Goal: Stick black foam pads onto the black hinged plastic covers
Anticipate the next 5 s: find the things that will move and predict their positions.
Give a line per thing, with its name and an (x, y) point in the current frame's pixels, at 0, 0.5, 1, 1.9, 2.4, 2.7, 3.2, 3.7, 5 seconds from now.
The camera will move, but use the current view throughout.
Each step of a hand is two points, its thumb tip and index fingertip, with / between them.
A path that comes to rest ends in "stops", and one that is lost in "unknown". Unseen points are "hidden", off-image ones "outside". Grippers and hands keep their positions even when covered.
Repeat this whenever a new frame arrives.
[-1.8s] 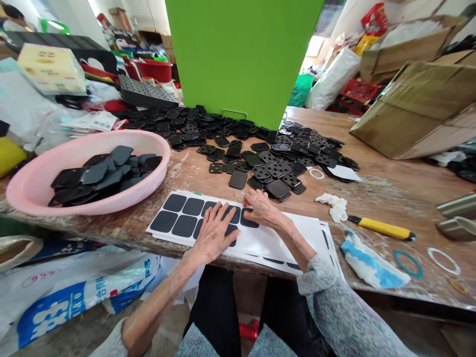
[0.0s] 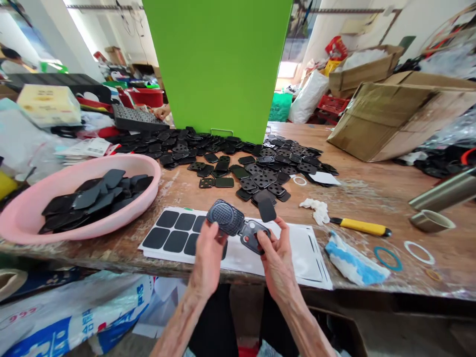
black hinged plastic cover: (241, 226) (227, 246) (232, 249) (237, 252) (238, 252) (237, 251) (237, 252) (234, 250) (41, 200)
black foam pad: (266, 208) (257, 257) (254, 274) (240, 277) (240, 276) (239, 276) (239, 276) (238, 274) (58, 206)
left hand: (217, 221)/(220, 208) (211, 222)/(235, 221) (217, 225)/(242, 225) (222, 227)/(246, 228) (223, 228)/(246, 227) (223, 227)/(246, 227) (223, 227)/(245, 228) (220, 227)/(243, 227) (153, 211)/(166, 204)
right hand: (258, 229)/(268, 218) (272, 259)/(273, 253) (269, 270)/(271, 287) (252, 272)/(257, 286) (251, 272)/(256, 285) (251, 272)/(255, 283) (249, 271)/(254, 282) (250, 270)/(250, 278) (218, 242)/(209, 238)

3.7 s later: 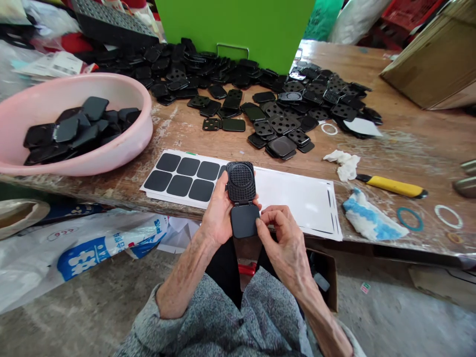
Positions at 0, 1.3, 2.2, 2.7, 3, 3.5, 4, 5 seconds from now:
black hinged plastic cover: (242, 199) (11, 130) stops
black hinged plastic cover: (223, 124) (223, 124) (223, 124) (229, 124) (230, 111) (230, 181) (237, 200) (241, 203)
black foam pad: (245, 221) (33, 138) stops
black foam pad: (222, 197) (222, 197) hidden hidden (260, 184) (264, 214) (256, 226) (245, 224)
left hand: (228, 173)/(256, 175) (142, 147)/(159, 141) (207, 168)/(214, 160) (221, 133)/(230, 122) (226, 124)/(230, 122) (216, 166)/(241, 173) (226, 183)/(251, 192) (226, 186)/(251, 196)
right hand: (261, 220)/(261, 227) (225, 191)/(215, 186) (265, 184)/(265, 187) unknown

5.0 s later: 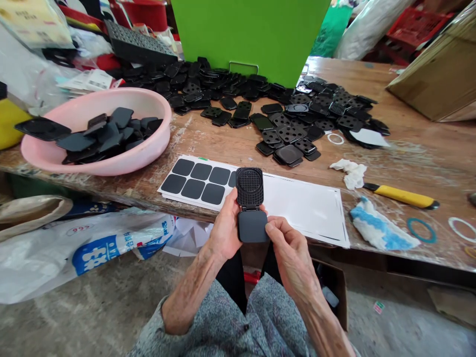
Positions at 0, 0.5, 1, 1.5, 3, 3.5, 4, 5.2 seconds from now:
black hinged plastic cover: hidden hidden hidden hidden (271, 158) (260, 162) (260, 162) (251, 139)
black foam pad: (233, 178) (233, 178) (233, 178) (233, 178) (233, 178) (233, 178) (237, 181) (303, 228)
right hand: (269, 223)/(264, 229) (267, 223)/(266, 232) (266, 223)/(266, 233) (265, 224)/(264, 232) (276, 175)/(271, 165) (240, 176)/(234, 172) (237, 174)/(233, 172) (324, 228)/(315, 235)

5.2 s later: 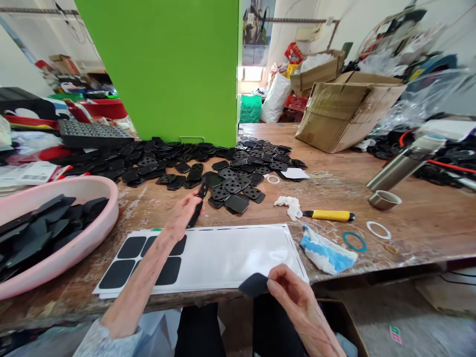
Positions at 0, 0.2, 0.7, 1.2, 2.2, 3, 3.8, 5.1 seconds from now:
black hinged plastic cover: (199, 202) (190, 226) (202, 261) (219, 294) (205, 272) (211, 276) stops
black foam pad: (254, 286) (245, 282) (236, 277) (235, 236) (232, 292) (211, 306) stops
left hand: (201, 200)/(207, 196) (180, 223)/(196, 221) (195, 253)/(207, 248) (207, 291)/(229, 269) (188, 248)/(210, 255) (194, 251)/(214, 260) (195, 251)/(213, 258) (195, 250)/(216, 250)
right hand: (269, 280)/(268, 288) (260, 279)/(259, 276) (250, 274)/(253, 282) (246, 245)/(242, 248) (247, 285)/(251, 301) (227, 298)/(234, 316) (226, 297)/(232, 315) (224, 296)/(230, 312)

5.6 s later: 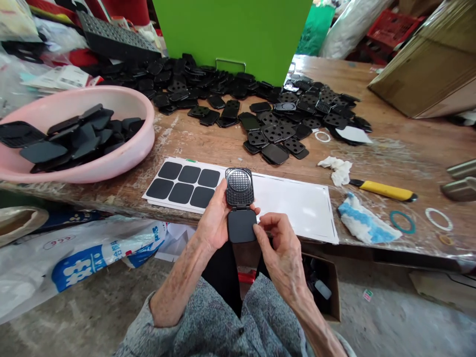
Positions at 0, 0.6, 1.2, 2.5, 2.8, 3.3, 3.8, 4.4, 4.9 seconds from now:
black hinged plastic cover: (274, 153) (274, 153) (274, 153) (274, 153) (274, 153) (277, 150) (277, 149) (238, 193) (245, 210)
black foam pad: (202, 196) (202, 196) (202, 196) (215, 200) (275, 194) (277, 200) (284, 197) (278, 213) (273, 239)
white backing sheet of foam pads: (238, 198) (238, 198) (238, 198) (242, 198) (250, 198) stops
right hand: (258, 228)/(260, 224) (208, 194)/(199, 191) (201, 191)/(196, 191) (226, 194)/(221, 195) (290, 193)/(290, 195) (293, 199)/(286, 193) (298, 197)/(290, 200) (296, 217)/(294, 210) (291, 234)/(290, 244)

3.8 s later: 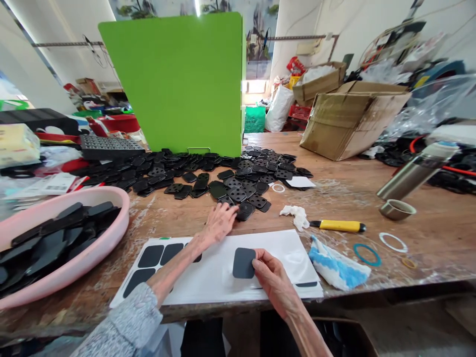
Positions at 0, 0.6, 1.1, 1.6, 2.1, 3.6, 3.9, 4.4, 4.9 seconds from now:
black hinged plastic cover: (239, 210) (206, 268) (214, 286) (222, 288) (222, 288) (219, 286) (212, 283) (136, 257) hidden
black foam pad: (244, 263) (239, 285) (238, 320) (224, 323) (221, 321) (218, 316) (212, 312) (137, 278) hidden
left hand: (233, 215)/(237, 210) (191, 247)/(211, 250) (198, 264)/(219, 268) (204, 265)/(226, 263) (204, 265)/(225, 264) (201, 265)/(222, 263) (193, 263)/(214, 259) (133, 253)/(136, 247) (17, 253)/(18, 242)
right hand: (255, 260)/(253, 263) (254, 285)/(256, 275) (251, 308)/(257, 321) (239, 314)/(243, 332) (236, 312)/(243, 329) (235, 314)/(233, 322) (226, 321)/(224, 303) (198, 281)/(195, 287) (167, 276)/(158, 275)

